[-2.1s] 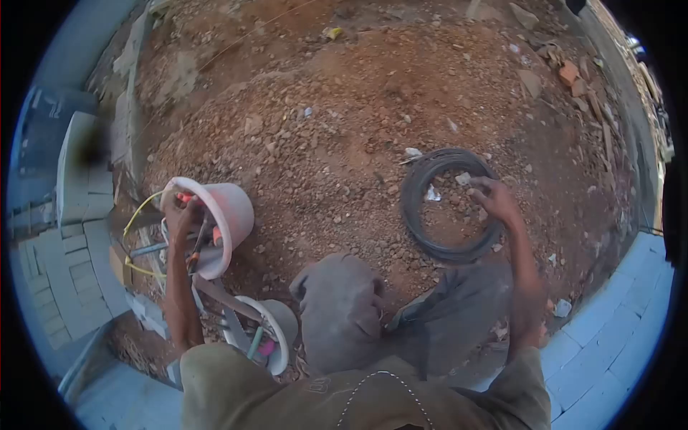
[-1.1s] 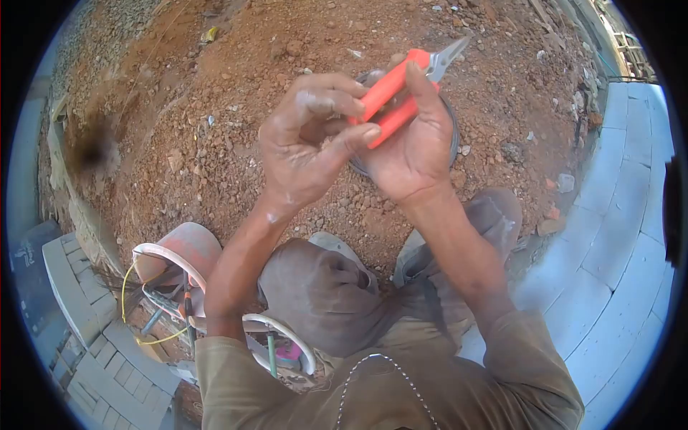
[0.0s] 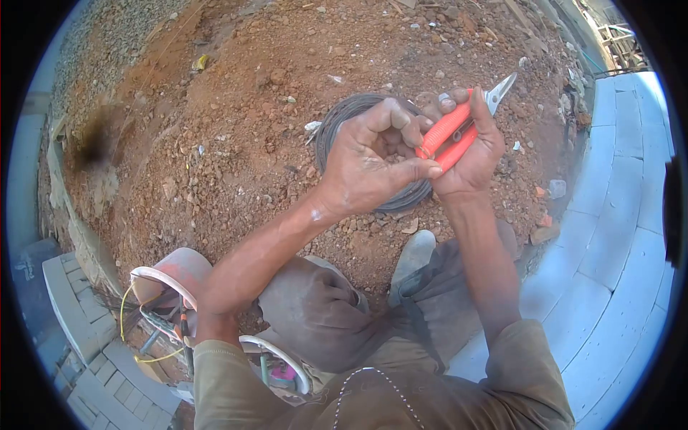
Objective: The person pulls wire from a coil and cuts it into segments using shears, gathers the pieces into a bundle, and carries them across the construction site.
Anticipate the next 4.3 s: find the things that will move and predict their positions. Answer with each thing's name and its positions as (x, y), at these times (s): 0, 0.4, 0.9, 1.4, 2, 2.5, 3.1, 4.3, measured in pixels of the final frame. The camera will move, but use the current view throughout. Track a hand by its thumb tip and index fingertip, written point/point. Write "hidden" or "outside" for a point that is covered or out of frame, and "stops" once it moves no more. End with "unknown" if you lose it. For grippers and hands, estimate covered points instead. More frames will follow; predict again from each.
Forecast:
orange-handled shears: (468, 120) (472, 78) (486, 94) (494, 91) (469, 78) (448, 85) (462, 109) (539, 308)
left hand: (436, 170)/(411, 145) (432, 177)/(439, 146) (448, 185)/(449, 140) (427, 176)/(435, 142) (424, 154)/(432, 123) (415, 97)/(407, 81) (350, 161)/(347, 157) (362, 218)/(367, 208)
right hand: (483, 89)/(461, 92) (475, 77)/(463, 75) (484, 87)/(465, 78) (494, 86)/(471, 67) (455, 82)/(444, 85) (433, 93)/(423, 81) (431, 124)/(427, 94) (531, 300)/(531, 297)

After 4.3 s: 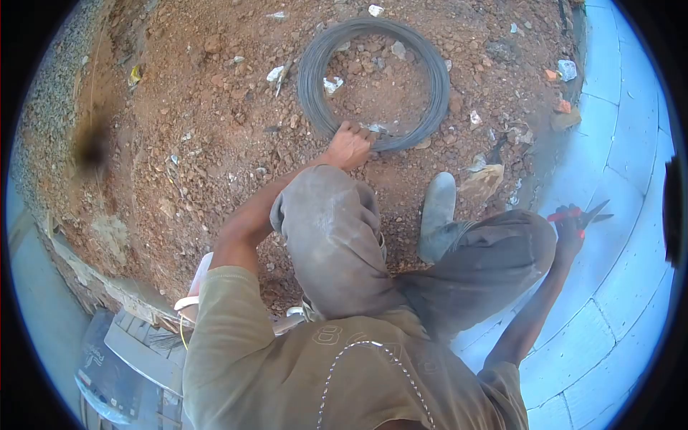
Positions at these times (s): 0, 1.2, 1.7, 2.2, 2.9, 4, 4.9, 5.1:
orange-handled shears: (578, 220) (479, 175) (475, 175) (470, 175) (440, 144) (451, 159) (429, 144) (429, 102)
thin looped bundle of wire strands: hidden hidden hidden (372, 114) (393, 121) (429, 136) (444, 154) (444, 168)
left hand: (367, 151)/(368, 138) (365, 178)/(357, 164) (340, 150)/(335, 150) (349, 146)/(342, 132) (370, 106)/(367, 88) (436, 122)/(419, 116) (419, 170)/(424, 159) (419, 190)/(430, 179)
right hand: (569, 212)/(569, 206) (470, 183)/(472, 174) (466, 186)/(467, 175) (462, 185)/(464, 174) (437, 166)/(438, 155) (443, 175)/(444, 165) (420, 155)/(418, 154) (418, 109)/(413, 111)

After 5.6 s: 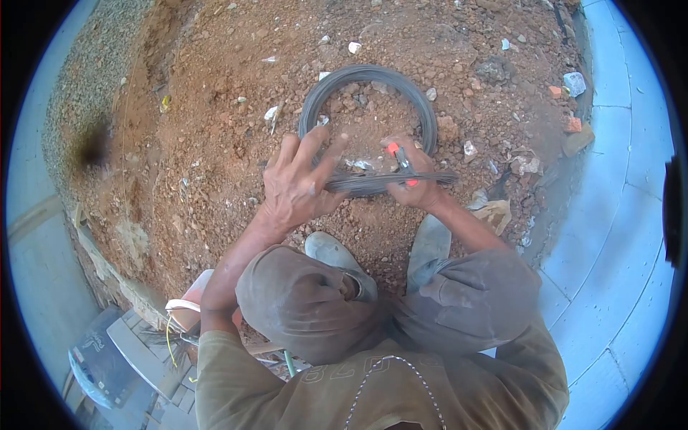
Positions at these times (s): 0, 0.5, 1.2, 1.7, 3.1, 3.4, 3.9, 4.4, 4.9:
orange-handled shears: (402, 163) (396, 219) (388, 130) (377, 136) (406, 159) (399, 141) (396, 136) (402, 139) (401, 141)
thin looped bundle of wire strands: (378, 182) (381, 174) (385, 220) (387, 221) (377, 152) (378, 153) (378, 154) (382, 160) (382, 159)
left hand: (334, 182)/(346, 149) (358, 173)/(357, 159) (353, 255)/(373, 235) (351, 258)/(369, 242) (380, 108)/(379, 115) (374, 104)/(371, 118) (380, 108)/(381, 119) (388, 119)/(387, 131) (387, 120)/(386, 133)
right hand: (386, 175)/(387, 142) (390, 229)/(387, 210) (374, 131)/(375, 133) (367, 143)/(373, 144) (396, 178)/(400, 166) (389, 158)/(391, 148) (386, 154)/(387, 146) (384, 161)/(387, 144) (385, 161)/(386, 146)

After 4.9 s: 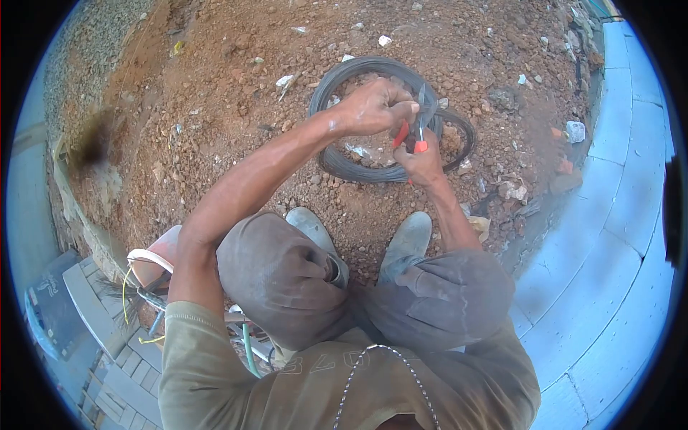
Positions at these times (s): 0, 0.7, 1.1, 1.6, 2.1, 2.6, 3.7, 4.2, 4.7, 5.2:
orange-handled shears: (415, 134) (410, 133) (406, 132) (405, 126) (405, 131) (405, 128) (404, 131) stops
thin looped bundle of wire strands: (397, 144) (392, 138) (389, 133) (389, 132) (390, 137) (391, 137) (387, 144) stops
left hand: (413, 109)/(406, 121) (406, 95)/(400, 100) (395, 98)/(391, 94) (392, 102)/(386, 98) (398, 107)/(391, 101) (396, 109)/(390, 103) (398, 118)/(390, 112) (395, 116)/(385, 110) (395, 118)/(385, 112) (392, 121)/(383, 116)
right hand: (395, 149)/(399, 135) (398, 148)/(395, 129) (399, 150)/(395, 127) (398, 140)/(395, 129) (391, 148)/(389, 132) (394, 142)/(396, 135) (387, 149)/(389, 129) (388, 147)/(387, 137) (385, 145)/(383, 133) (382, 150)/(385, 139)

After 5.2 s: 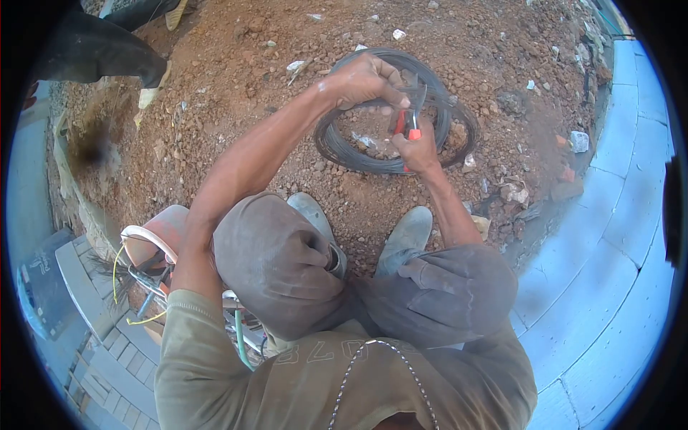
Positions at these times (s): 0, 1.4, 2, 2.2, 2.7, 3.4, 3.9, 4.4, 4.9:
orange-handled shears: (411, 124) (419, 125) (416, 122) (413, 121) (412, 125) (429, 154) (447, 206) (454, 193) (429, 183)
thin looped bundle of wire strands: (397, 132) (401, 138) (399, 136) (400, 135) (397, 138) (371, 120) (341, 123) (349, 123) (356, 124)
left hand: (406, 108)/(397, 102) (417, 106)/(405, 111) (414, 104)/(400, 109) (411, 100)/(397, 106) (410, 107)/(400, 111) (372, 92)/(364, 90) (285, 119)/(283, 116) (305, 134)/(303, 133) (308, 138)/(309, 136)
right hand: (392, 138)/(396, 128) (399, 134)/(401, 115) (400, 134)/(404, 118) (399, 136)/(401, 120) (395, 138)/(395, 125) (421, 170)/(421, 147) (438, 210)/(444, 193) (444, 198)/(453, 195) (421, 195)/(425, 170)

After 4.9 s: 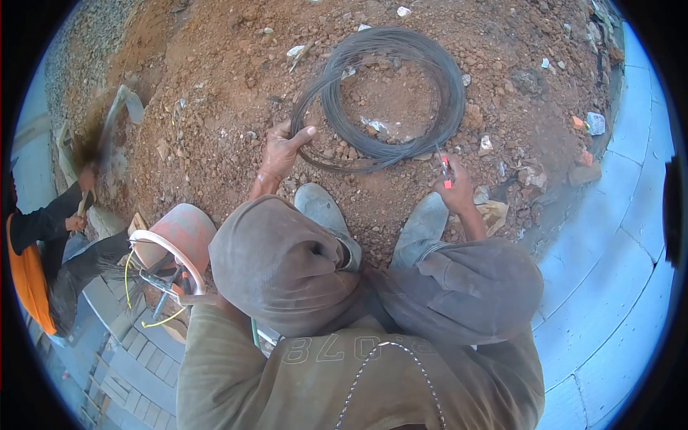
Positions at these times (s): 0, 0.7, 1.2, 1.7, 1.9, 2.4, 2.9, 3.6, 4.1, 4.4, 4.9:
orange-handled shears: (445, 169) (452, 172) (451, 178) (453, 176) (447, 180) (444, 182) (444, 181) (458, 176) (462, 183) stops
large coil of grey wire: (392, 95) (392, 95) (392, 95) (392, 95) (392, 95) (392, 95) (392, 95) (392, 95) (388, 96) (389, 80) (418, 68)
thin looped bundle of wire strands: (363, 109) (358, 111) (350, 112) (350, 118) (349, 119) (351, 117) (350, 118) (351, 116) (344, 106) (335, 79) (254, 50)
left hand: (312, 126)/(314, 124) (305, 122)/(304, 123) (290, 132)/(298, 128) (304, 138)/(287, 127) (349, 167)/(353, 148) (375, 184)/(382, 159) (378, 182)/(377, 161) (375, 177)/(373, 171) (361, 175)/(357, 172) (345, 146)/(347, 134) (185, 98)/(186, 97)
right hand: (437, 181)/(440, 155) (449, 183)/(462, 167) (441, 185)/(452, 166) (446, 184)/(456, 163) (439, 189)/(450, 169) (435, 193)/(446, 172) (435, 192)/(445, 171) (447, 185)/(465, 174) (426, 159)/(431, 139) (436, 118)/(438, 107) (494, 78)/(500, 58)

